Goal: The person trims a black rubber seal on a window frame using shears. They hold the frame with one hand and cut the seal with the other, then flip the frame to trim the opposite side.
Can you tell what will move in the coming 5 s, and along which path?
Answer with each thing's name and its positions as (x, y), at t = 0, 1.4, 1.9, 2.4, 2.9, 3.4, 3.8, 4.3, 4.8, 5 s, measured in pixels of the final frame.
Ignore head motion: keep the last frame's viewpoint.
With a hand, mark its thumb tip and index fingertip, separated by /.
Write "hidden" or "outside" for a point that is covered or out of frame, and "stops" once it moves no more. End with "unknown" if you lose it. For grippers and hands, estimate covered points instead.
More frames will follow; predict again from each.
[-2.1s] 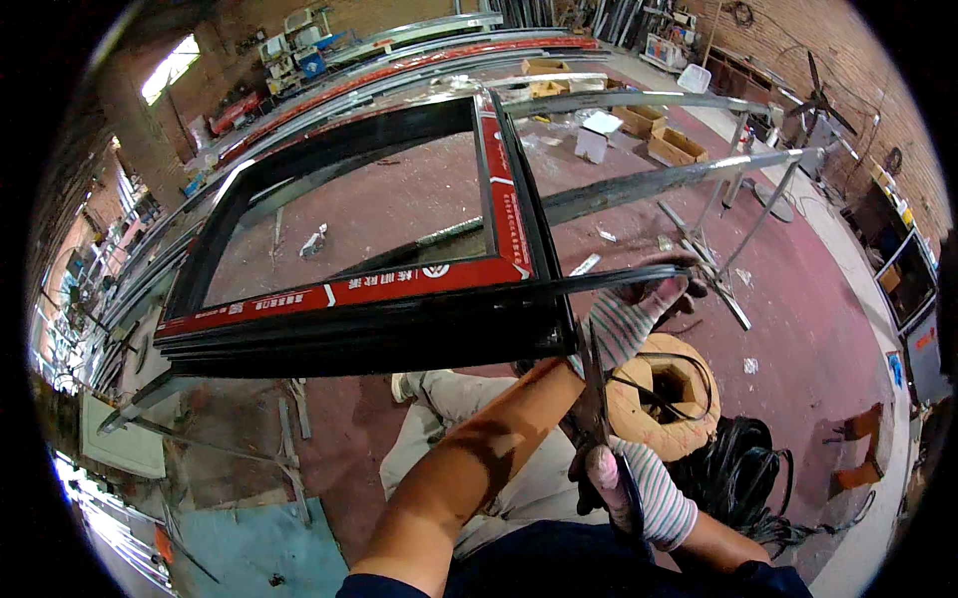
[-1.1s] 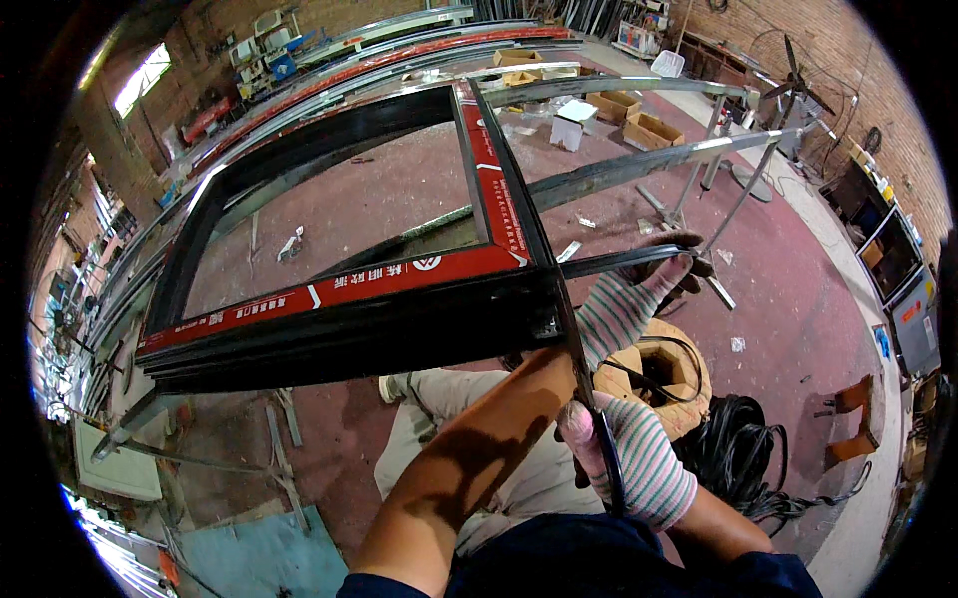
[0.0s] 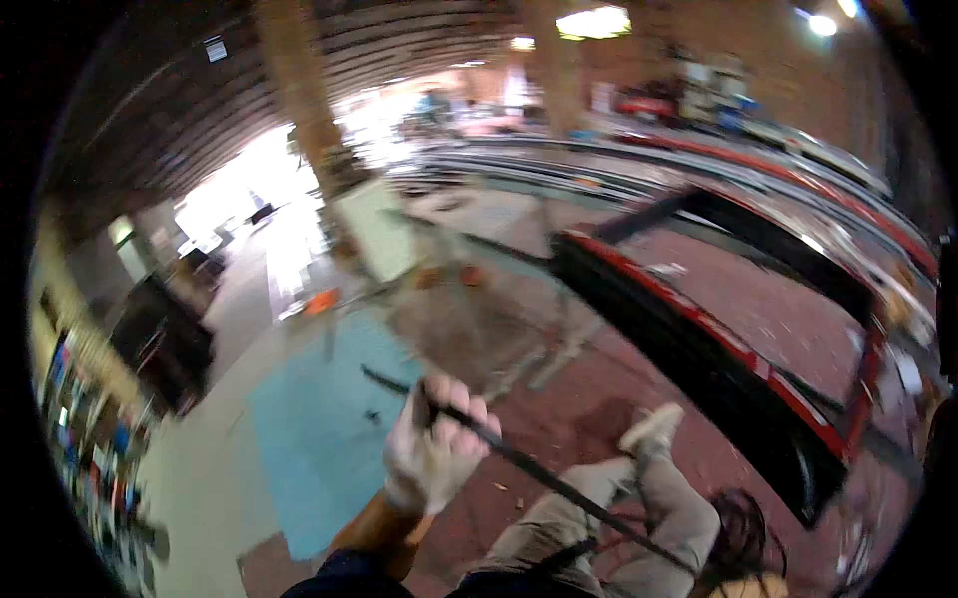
large black shears: hidden (669, 575) (775, 597) hidden (793, 561) (803, 541) (800, 554) (803, 549) (850, 453) (831, 454)
long black rubber seal strip: (516, 456) (655, 571) (695, 559) (626, 588) (625, 561) stops
short black rubber seal length: (740, 425) (740, 425) (740, 425) (740, 425) (740, 425) (764, 413) (775, 433) (780, 430) (786, 428) (795, 433)
left hand: (419, 389)/(440, 398) (619, 570)/(615, 564) (533, 486)/(531, 477) (369, 387)/(364, 387) (593, 462)/(600, 445) (764, 430)/(791, 430) (784, 446)/(809, 432) (788, 449)/(808, 429) (790, 445)/(816, 408) (789, 444)/(814, 414)
right hand: (767, 505)/(750, 497) (656, 566)/(664, 573) (779, 585)/(774, 586) outside (770, 559)/(772, 561) (759, 545)/(762, 550) (754, 556)/(756, 562) (762, 553)/(764, 557) (813, 462)/(820, 451) (809, 457)/(816, 450)

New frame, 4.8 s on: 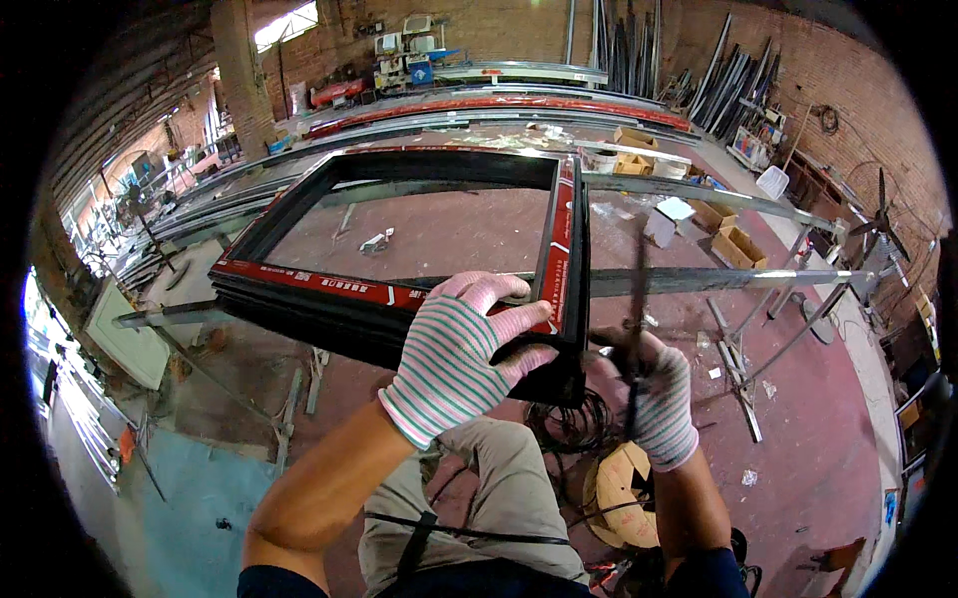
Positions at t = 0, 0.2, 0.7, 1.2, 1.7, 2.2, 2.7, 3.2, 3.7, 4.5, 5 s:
large black shears: (635, 329) (606, 341) (640, 318) (636, 388) (618, 398) (614, 400) (611, 400) (612, 399) (610, 402) (602, 406) (638, 412)
short black rubber seal length: (536, 339) (552, 339) (553, 338) (544, 310) (541, 311) (540, 313) (537, 315) (538, 316) (538, 317) (523, 332) (527, 339)
left hand: (539, 357)/(544, 308) (537, 356)/(547, 314) (546, 348)/(553, 327) (555, 328)/(555, 320) (557, 328)/(553, 323) (556, 331)/(553, 325) (555, 335)/(547, 326) (554, 336)/(549, 327) (555, 338)/(548, 331) (541, 354)/(543, 342) (543, 357)/(541, 341)
right hand: (586, 359)/(592, 344) (575, 357)/(584, 345) (580, 356)/(583, 340) (629, 426)/(620, 419) (596, 437)/(599, 424) (604, 434)/(607, 436) (596, 432)/(597, 441) (601, 449)/(591, 429) (598, 456)/(595, 442) (589, 455)/(575, 439) (618, 449)/(602, 446)

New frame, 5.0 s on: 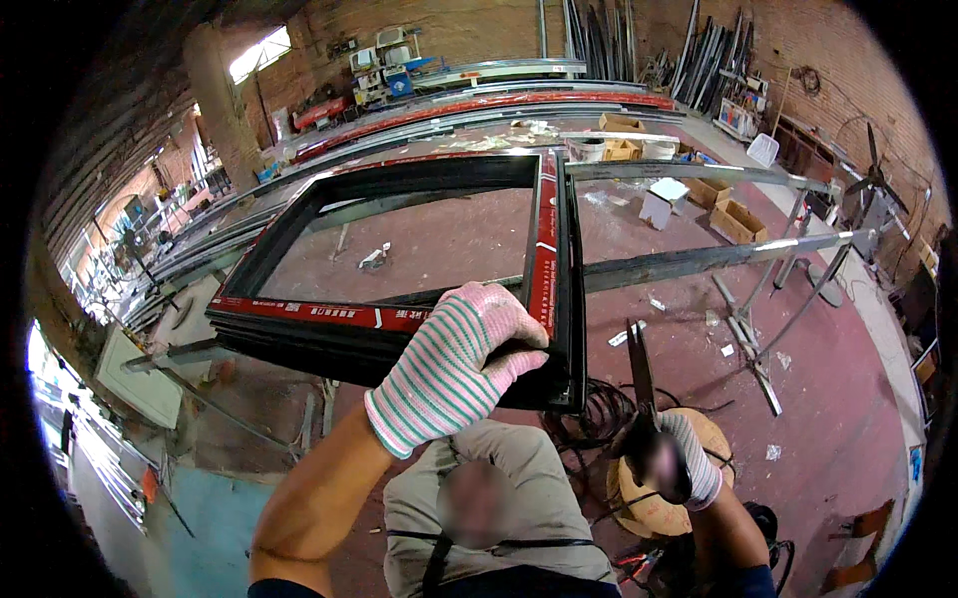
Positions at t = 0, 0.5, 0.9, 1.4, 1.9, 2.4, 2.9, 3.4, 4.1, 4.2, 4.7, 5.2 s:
large black shears: (647, 407) (645, 419) (642, 416) (639, 416) (629, 406) (630, 398) (630, 407) (617, 402) (619, 403) (617, 402) stops
short black rubber seal length: (521, 347) (512, 350) (513, 359) (515, 354) (521, 365) (530, 365) (513, 356) (524, 340) (522, 336) stops
left hand: (537, 365)/(532, 349) (525, 354)/(518, 346) (530, 370)/(529, 348) (536, 366)/(525, 350) (537, 376)/(528, 359) (537, 385)/(537, 344) (528, 379)/(546, 356) (540, 360)/(535, 332) stops
right hand: (630, 446)/(612, 446) (632, 440)/(618, 445) (629, 441)/(613, 453) (619, 460)/(614, 456) (619, 441)/(605, 446) (603, 439)/(596, 437) (605, 446)/(603, 442) (606, 450)/(594, 431) (611, 457)/(610, 436) (610, 454)/(607, 433) (609, 457)/(604, 438) (609, 458)/(600, 446)

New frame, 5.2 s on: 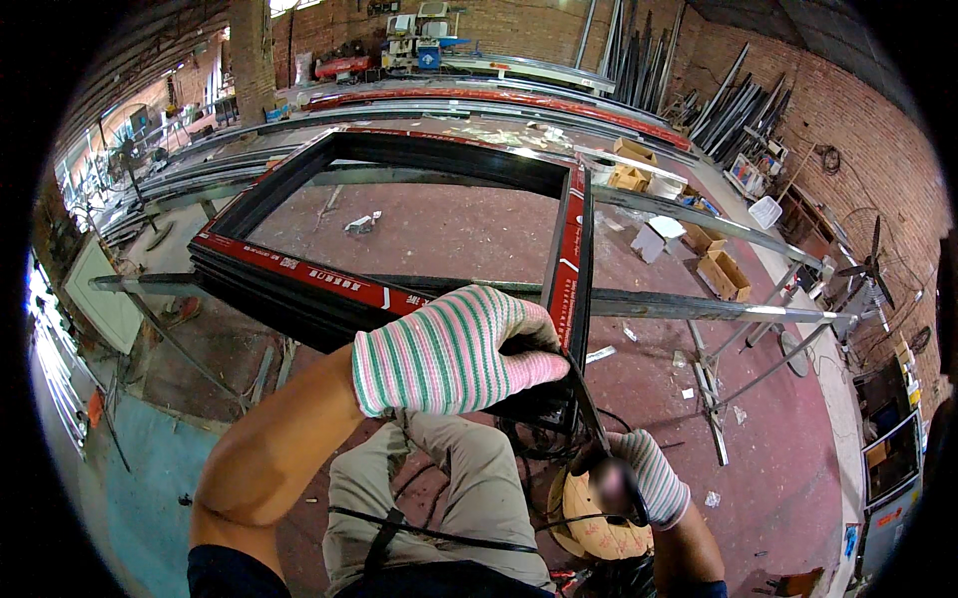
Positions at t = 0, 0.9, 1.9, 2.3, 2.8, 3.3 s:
large black shears: (596, 429) (626, 438) (623, 443) (629, 442) (634, 444) (625, 453)
left hand: (558, 374)/(541, 361) (539, 379)/(541, 362) (533, 369)/(565, 299) (537, 372)/(572, 311) (519, 373)/(569, 331) (524, 374)/(557, 322)
right hand: (588, 480)/(575, 466) (602, 473)/(592, 478) (593, 474)/(590, 476) (611, 470)/(598, 478) (638, 477)/(594, 483) (613, 482)/(592, 493)

